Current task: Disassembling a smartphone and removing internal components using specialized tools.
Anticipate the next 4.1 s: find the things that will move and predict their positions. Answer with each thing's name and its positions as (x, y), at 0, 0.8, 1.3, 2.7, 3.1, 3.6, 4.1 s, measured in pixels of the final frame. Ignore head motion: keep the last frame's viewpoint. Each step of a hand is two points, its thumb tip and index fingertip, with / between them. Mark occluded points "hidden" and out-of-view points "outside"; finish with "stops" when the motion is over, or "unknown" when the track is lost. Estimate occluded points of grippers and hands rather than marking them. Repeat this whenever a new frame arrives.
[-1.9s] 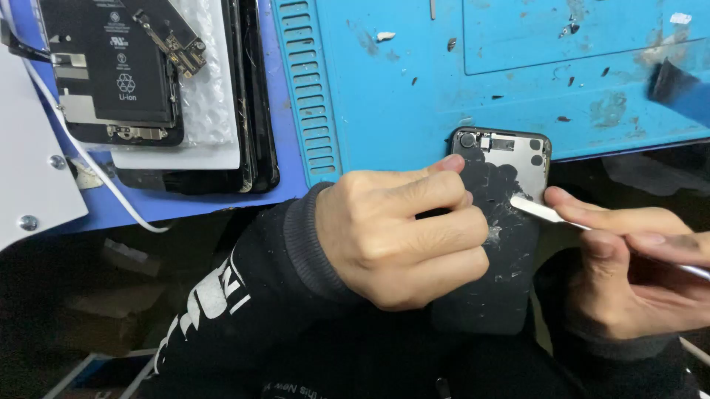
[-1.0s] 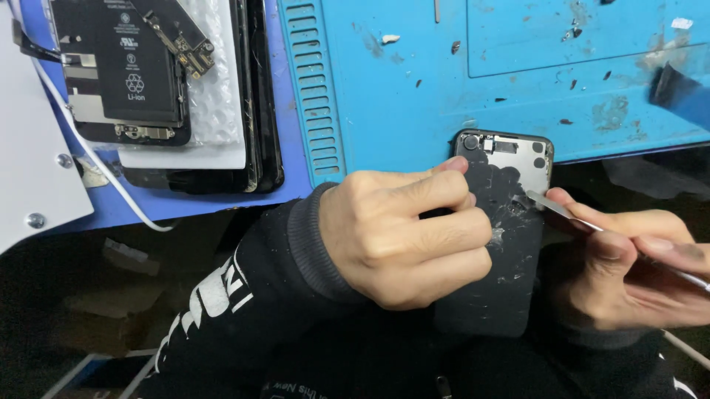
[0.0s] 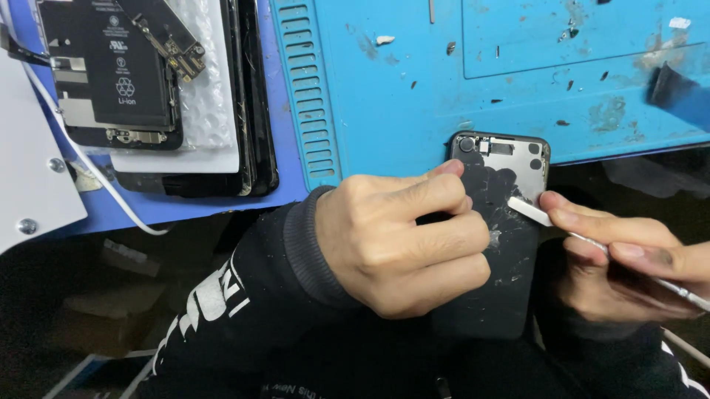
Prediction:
black smartphone with cracked back glass: (491, 234) (490, 234) (495, 233) (493, 235) (492, 234) (487, 242) (484, 246)
metal flat-blade pry tool: (616, 255) (609, 262) (621, 256) (611, 276) (616, 256) (614, 256) (608, 279)
left hand: (448, 266)/(432, 256) (446, 260)/(435, 251) (448, 254)/(434, 249) (445, 263)/(438, 252) (449, 257)/(434, 248) (438, 255)/(433, 255) (433, 254)/(434, 254)
right hand: (588, 223)/(587, 223) (585, 220)/(580, 221) (605, 228)/(598, 224) (609, 267)/(559, 223) (621, 249)/(560, 207) (623, 247)/(570, 219) (591, 248)/(545, 219)

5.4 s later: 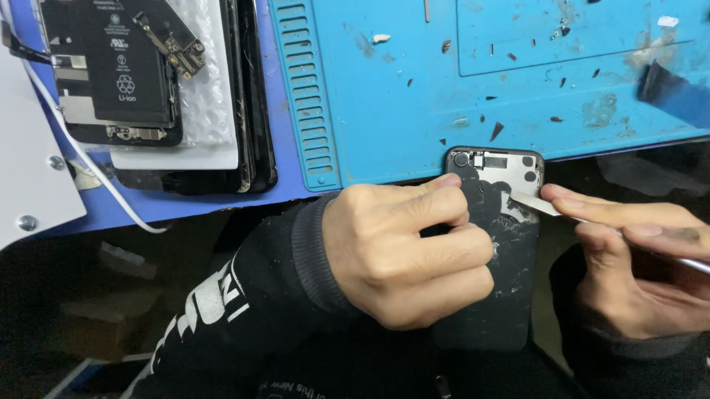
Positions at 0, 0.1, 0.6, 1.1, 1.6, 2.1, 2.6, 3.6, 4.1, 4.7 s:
black smartphone with cracked back glass: (491, 248) (489, 250) (484, 248) (494, 254) (506, 255) (504, 254) (500, 255) (501, 255) (490, 246) (488, 249)
metal flat-blade pry tool: (627, 238) (625, 240) (590, 296) (625, 238) (623, 254) (603, 285) (608, 274) (620, 273) (618, 241) (582, 286)
left hand: (437, 280)/(424, 271) (441, 279)/(420, 272) (434, 269)/(426, 265) (439, 284)/(435, 274) (452, 281)/(443, 276) (449, 267)/(440, 270) (441, 283)/(439, 271) (445, 274)/(440, 269) (451, 277)/(436, 272) (448, 285)/(433, 275)
right hand: (596, 207)/(575, 216) (594, 207)/(576, 197) (587, 269)/(561, 239) (594, 212)/(574, 225) (581, 217)/(576, 219) (605, 267)/(561, 229) (603, 261)/(555, 219) (627, 266)/(578, 227) (570, 237)/(548, 199) (537, 268)/(571, 236)

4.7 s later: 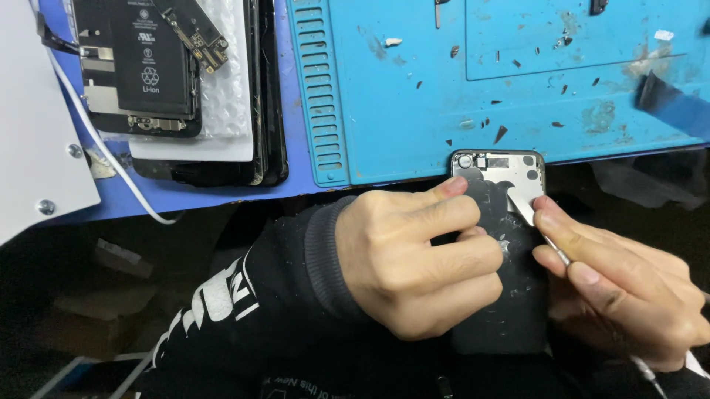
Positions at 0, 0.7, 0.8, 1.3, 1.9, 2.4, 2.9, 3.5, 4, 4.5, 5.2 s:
black smartphone with cracked back glass: (498, 250) (493, 245) (495, 243) (487, 240) (421, 201) (377, 146) (366, 170) (397, 206) (418, 198) (424, 190) (421, 181)
metal flat-blade pry tool: (588, 290) (640, 236) (642, 235) (638, 197) (638, 186) (654, 194) (654, 195) (663, 198) (638, 180) (600, 202) (648, 200)
left hand: (458, 285)/(444, 275) (457, 262)/(452, 255) (459, 256)/(453, 254) (455, 252)/(446, 256) (385, 219)/(411, 189) (352, 168)/(335, 114) (340, 174)/(336, 128) (361, 237)/(376, 203) (391, 213)/(386, 198) (410, 182)/(439, 150) (409, 176)/(423, 157)
right hand: (543, 272)/(578, 240) (606, 225)/(592, 204) (617, 221)/(607, 214) (617, 183)/(613, 185) (631, 191)/(636, 193) (644, 191)/(664, 192) (638, 195)/(668, 203) (661, 194)/(667, 200) (590, 182)/(585, 156) (556, 210)/(571, 200) (650, 204)/(629, 212)

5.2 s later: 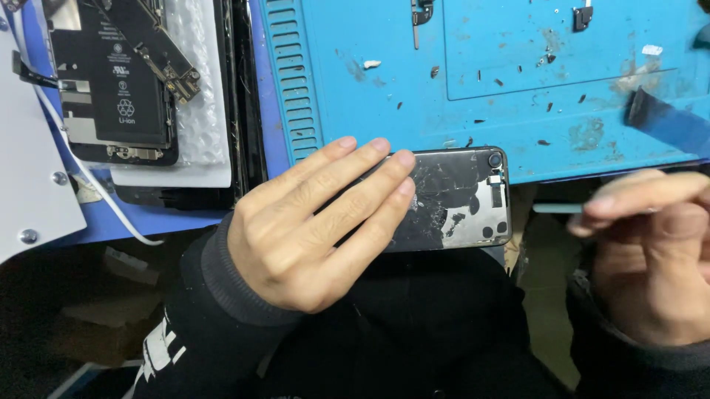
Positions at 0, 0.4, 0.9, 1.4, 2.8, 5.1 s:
black smartphone with cracked back glass: (402, 202) (403, 203) (402, 202) (406, 203) (404, 212) (402, 222)
metal flat-blade pry tool: (643, 211) (598, 212) (591, 232) (593, 233) (587, 258) (660, 289)
left hand: (389, 197)/(403, 177) (385, 202)/(398, 180) (393, 201)/(399, 184) (392, 209)/(399, 187) (387, 215)/(407, 191) (384, 240)/(406, 210)
right hand: (646, 216)/(626, 223) (583, 208)/(621, 222) (572, 216)/(575, 240) (568, 222)/(580, 237) (570, 237)/(570, 231) (648, 263)/(627, 234)

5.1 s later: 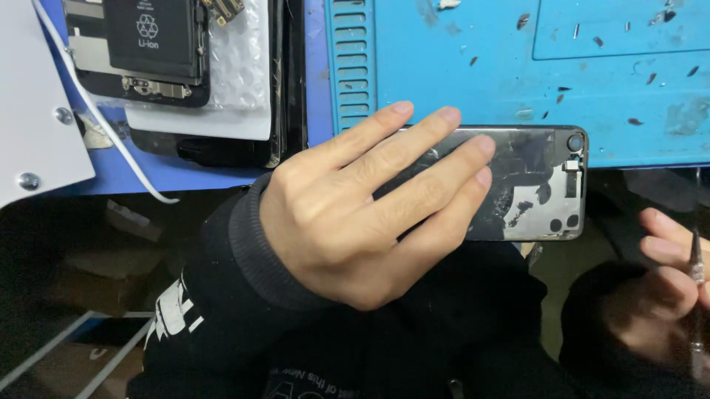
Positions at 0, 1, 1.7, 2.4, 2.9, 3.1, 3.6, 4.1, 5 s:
metal flat-blade pry tool: (697, 288) (625, 243) (628, 244) (627, 246) (620, 251) (629, 248) (622, 250) (625, 250) (620, 254)
left hand: (440, 203)/(474, 168) (426, 189)/(457, 165) (430, 187)/(462, 167) (434, 192)/(466, 172) (446, 192)/(463, 176) (443, 191)/(464, 176) (444, 194)/(470, 177) (441, 199)/(470, 178) (439, 195)/(471, 171)
right hand: (689, 261)/(668, 228) (634, 246)/(648, 246) (640, 250)/(628, 239) (637, 254)/(627, 246) (622, 242)/(613, 238) (645, 254)/(635, 248) (619, 247)/(613, 247) (624, 242)/(625, 243) (620, 235)/(614, 230)

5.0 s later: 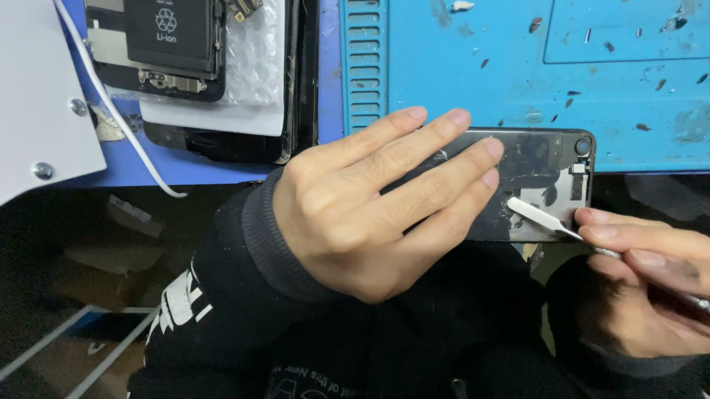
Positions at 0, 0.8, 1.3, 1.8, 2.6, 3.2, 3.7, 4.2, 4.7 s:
left hand: (447, 194)/(480, 171) (443, 201)/(479, 170) (438, 199)/(478, 169) (444, 198)/(483, 171) (448, 196)/(476, 179) (450, 194)/(468, 184) (444, 198)/(477, 175) (449, 196)/(471, 177) (455, 201)/(476, 174)
right hand: (624, 242)/(618, 236) (606, 251)/(646, 246) (607, 244)/(635, 247) (605, 241)/(633, 247) (611, 241)/(640, 250) (604, 240)/(634, 245) (605, 248)/(612, 255) (608, 240)/(632, 256) (600, 242)/(630, 251)

